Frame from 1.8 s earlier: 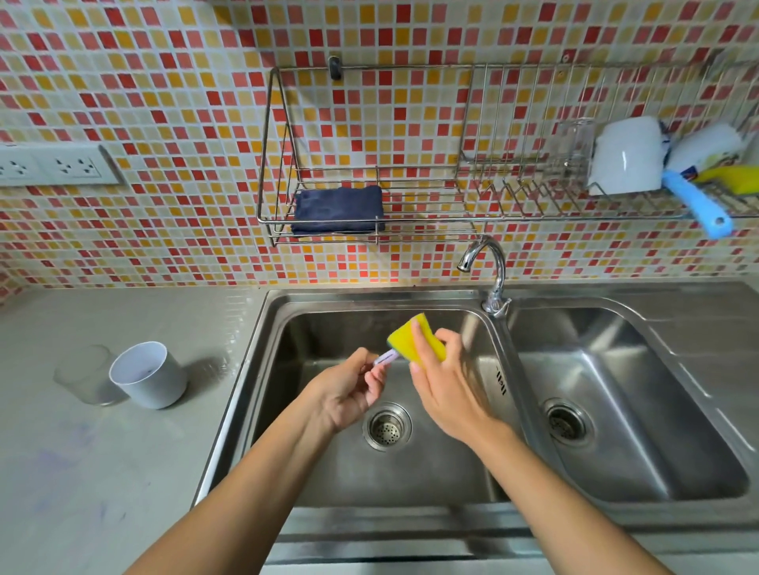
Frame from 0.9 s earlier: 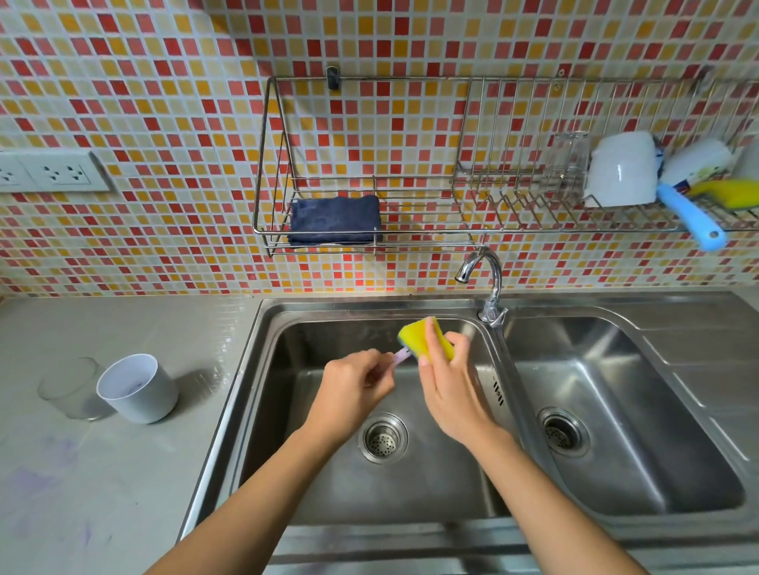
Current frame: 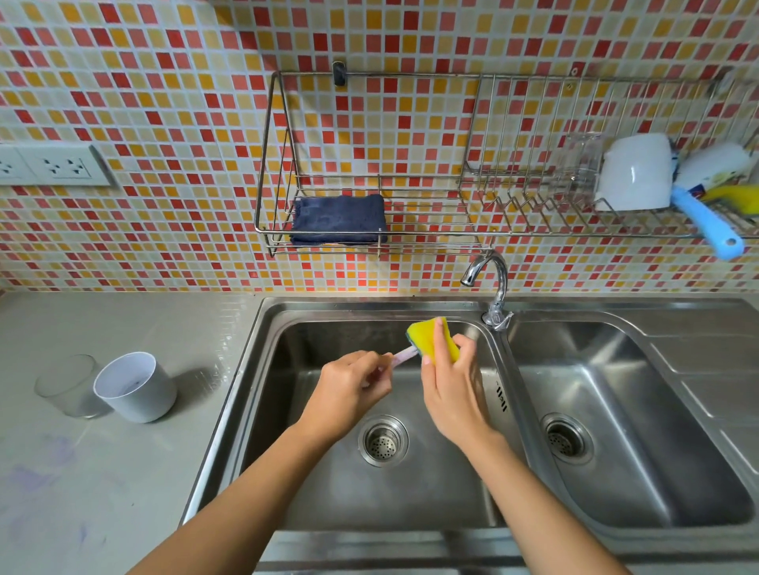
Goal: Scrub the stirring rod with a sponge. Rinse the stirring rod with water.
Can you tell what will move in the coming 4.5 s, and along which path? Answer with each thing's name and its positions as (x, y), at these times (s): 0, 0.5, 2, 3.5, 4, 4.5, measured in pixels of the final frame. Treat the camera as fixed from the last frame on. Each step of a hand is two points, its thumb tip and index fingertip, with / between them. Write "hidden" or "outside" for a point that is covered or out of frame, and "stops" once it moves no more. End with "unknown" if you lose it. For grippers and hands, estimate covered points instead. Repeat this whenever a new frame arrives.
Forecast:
white stirring rod: (401, 357) (397, 349) (381, 361) (405, 359) (414, 353) (391, 355)
yellow sponge: (431, 338) (424, 338) (433, 346) (437, 341) (456, 335) (485, 327)
left hand: (394, 367)/(385, 368) (390, 352)/(391, 355) (376, 358)/(375, 355) (399, 351)/(409, 361) (403, 349)/(416, 360) (386, 352)/(394, 358)
right hand: (423, 358)/(437, 319) (422, 356)/(436, 316) (436, 362)/(446, 324) (432, 361)/(444, 322) (453, 351)/(471, 319) (483, 334)/(502, 308)

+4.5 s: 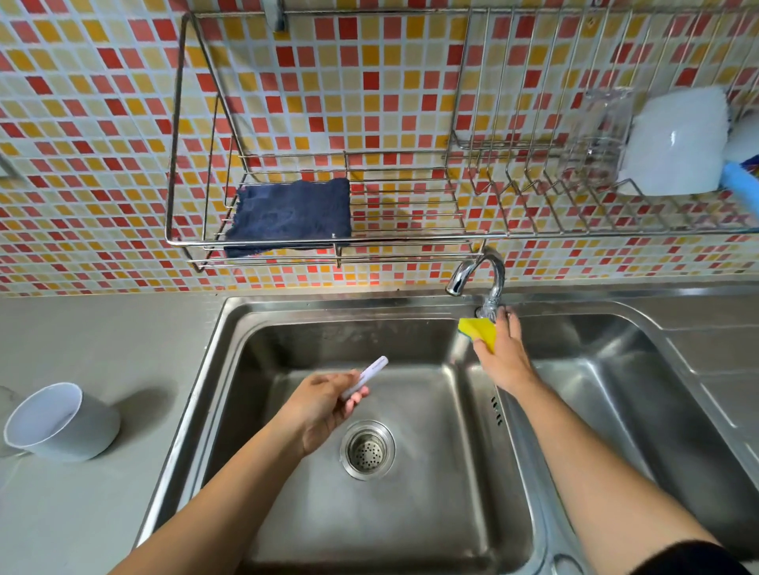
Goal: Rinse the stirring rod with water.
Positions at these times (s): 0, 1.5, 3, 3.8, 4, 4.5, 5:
white stirring rod: (365, 376) (442, 349) (442, 329) (445, 334) (439, 338) (438, 332) (445, 329)
yellow sponge: (478, 331) (465, 321) (460, 348) (479, 324) (463, 323) (465, 316) (477, 313)
left hand: (358, 374)/(369, 379) (439, 350)/(447, 349) (449, 329)/(443, 336) (432, 325)/(444, 338) (428, 333)/(441, 342) (424, 334)/(433, 335) (434, 327)/(440, 334)
right hand: (475, 339)/(497, 307) (463, 339)/(472, 310) (460, 361)/(476, 328) (475, 340)/(496, 310) (469, 338)/(487, 307) (459, 333)/(474, 304) (467, 330)/(481, 299)

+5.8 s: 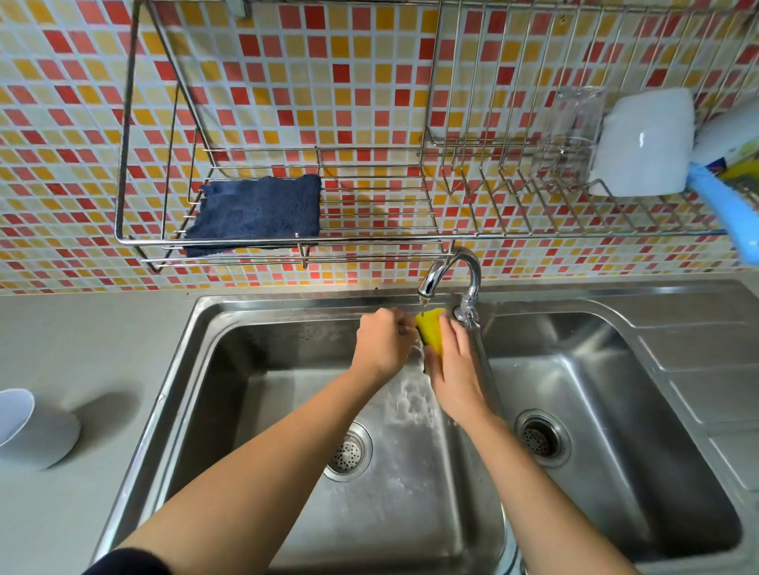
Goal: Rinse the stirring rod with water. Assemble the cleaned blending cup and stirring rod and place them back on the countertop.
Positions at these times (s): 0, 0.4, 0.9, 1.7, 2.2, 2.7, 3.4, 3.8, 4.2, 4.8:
white stirring rod: (409, 339) (403, 344) (376, 349) (327, 357) (292, 364) (255, 364) (237, 403) outside outside outside
yellow sponge: (431, 330) (441, 323) (430, 365) (419, 311) (404, 238) (359, 205) (367, 206) stops
left hand: (408, 328)/(410, 327) (405, 318)/(391, 331) (380, 353)/(367, 371) (342, 363)/(319, 381) (308, 367)/(288, 386) (275, 366)/(259, 370) (235, 390)/(235, 389) outside outside outside/(20, 398)
right hand: (430, 345)/(449, 308) (449, 329)/(466, 298) (423, 365)/(424, 350) (411, 341)/(417, 354) (377, 234)/(380, 193) (341, 206)/(346, 174) (300, 464)/(324, 414) (53, 449)/(104, 366) outside/(15, 396) outside/(35, 395)

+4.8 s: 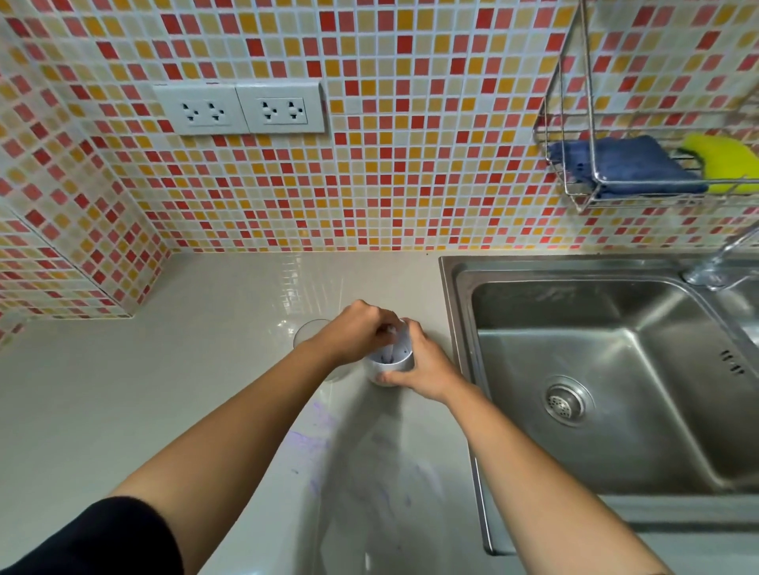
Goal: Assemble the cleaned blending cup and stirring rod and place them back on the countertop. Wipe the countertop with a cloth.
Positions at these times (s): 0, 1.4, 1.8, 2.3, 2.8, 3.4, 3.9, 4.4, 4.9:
white stirring rod: (390, 346) (426, 336) (398, 326) hidden hidden hidden hidden hidden hidden
white blending cup top: (391, 357) (461, 341) (438, 321) (397, 328) (392, 334) (391, 344) stops
clear cup base: (313, 339) (392, 348) (393, 347) (383, 365) (392, 374) stops
dark blue cloth: (626, 166) (626, 166) (626, 166) (626, 166) (626, 166) (626, 166) (626, 166) (644, 163) (658, 147)
left hand: (389, 329)/(398, 323) (402, 371)/(380, 320) (405, 374)/(379, 319) (404, 371)/(377, 334) (403, 379)/(376, 332) (341, 326)/(346, 285) (653, 128)/(658, 95) (611, 165)/(579, 160) (650, 113)/(645, 113)
right hand: (375, 379)/(394, 324) (465, 375)/(460, 316) (450, 356)/(430, 290) (390, 350)/(395, 281) (388, 350)/(391, 296) (389, 338)/(401, 289) (715, 147)/(713, 112) (745, 161)/(743, 135) (753, 157)/(756, 122)

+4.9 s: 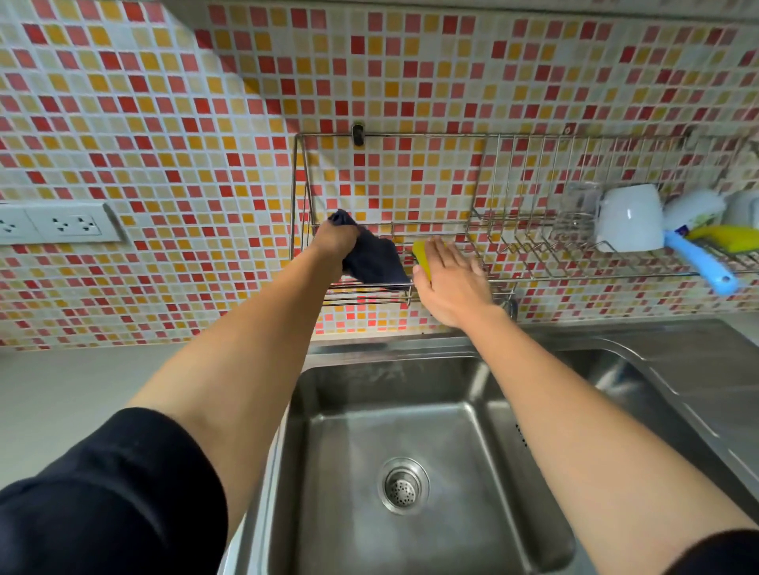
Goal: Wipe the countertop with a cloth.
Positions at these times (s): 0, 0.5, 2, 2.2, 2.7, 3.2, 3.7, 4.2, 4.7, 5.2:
dark blue cloth: (374, 255) (137, 277) (50, 526) outside outside outside outside outside outside outside
left hand: (355, 231)/(358, 230) (88, 264)/(101, 264) (46, 534)/(79, 503) outside outside outside outside outside outside outside
right hand: (420, 265)/(431, 237) (245, 438)/(257, 397) (190, 532)/(224, 485) (190, 531)/(224, 486) (188, 532)/(223, 483) (187, 532)/(222, 483) (187, 532)/(224, 483) (196, 542)/(227, 493) outside outside

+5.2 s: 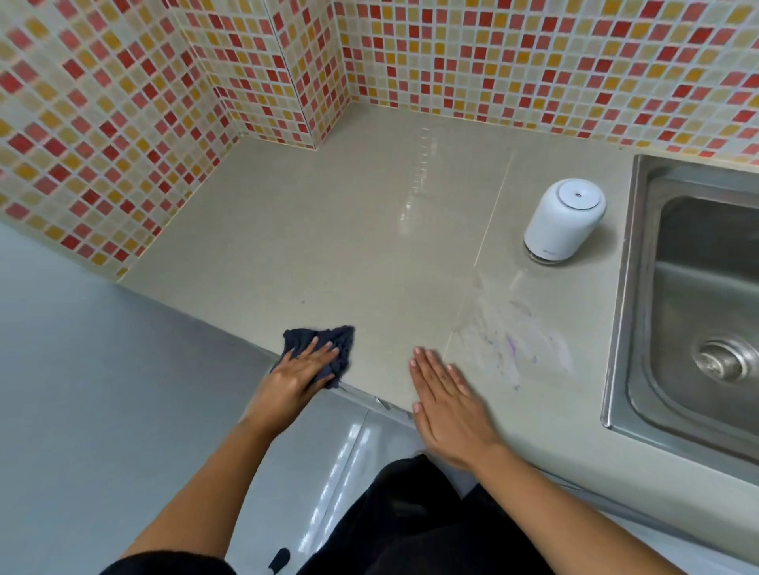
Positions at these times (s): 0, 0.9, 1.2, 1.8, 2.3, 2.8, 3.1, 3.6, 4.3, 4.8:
white blending cup top: (565, 219) (565, 219) (565, 219) (565, 219) (564, 219) (633, 183) (665, 189) (671, 191) (580, 192) (555, 191)
dark blue cloth: (320, 352) (299, 280) (280, 310) (391, 278) (451, 261) (505, 240) (485, 186) (508, 218) (427, 205) (360, 247)
left hand: (331, 369)/(331, 350) (321, 295)/(322, 278) (298, 322)/(298, 303) (402, 293)/(404, 278) (450, 268)/(455, 261) (515, 256)/(519, 247) (506, 195)/(510, 186) (509, 229)/(515, 224) (432, 214)/(437, 203) (384, 262)/(372, 230)
right hand: (417, 403)/(420, 361) (416, 402)/(418, 360) (417, 396)/(419, 359) (557, 282)/(600, 254) (527, 251)/(578, 208) (585, 215)/(655, 172) (612, 221)/(692, 177) (618, 223)/(695, 179) (543, 221)/(596, 181) (532, 238)/(589, 195)

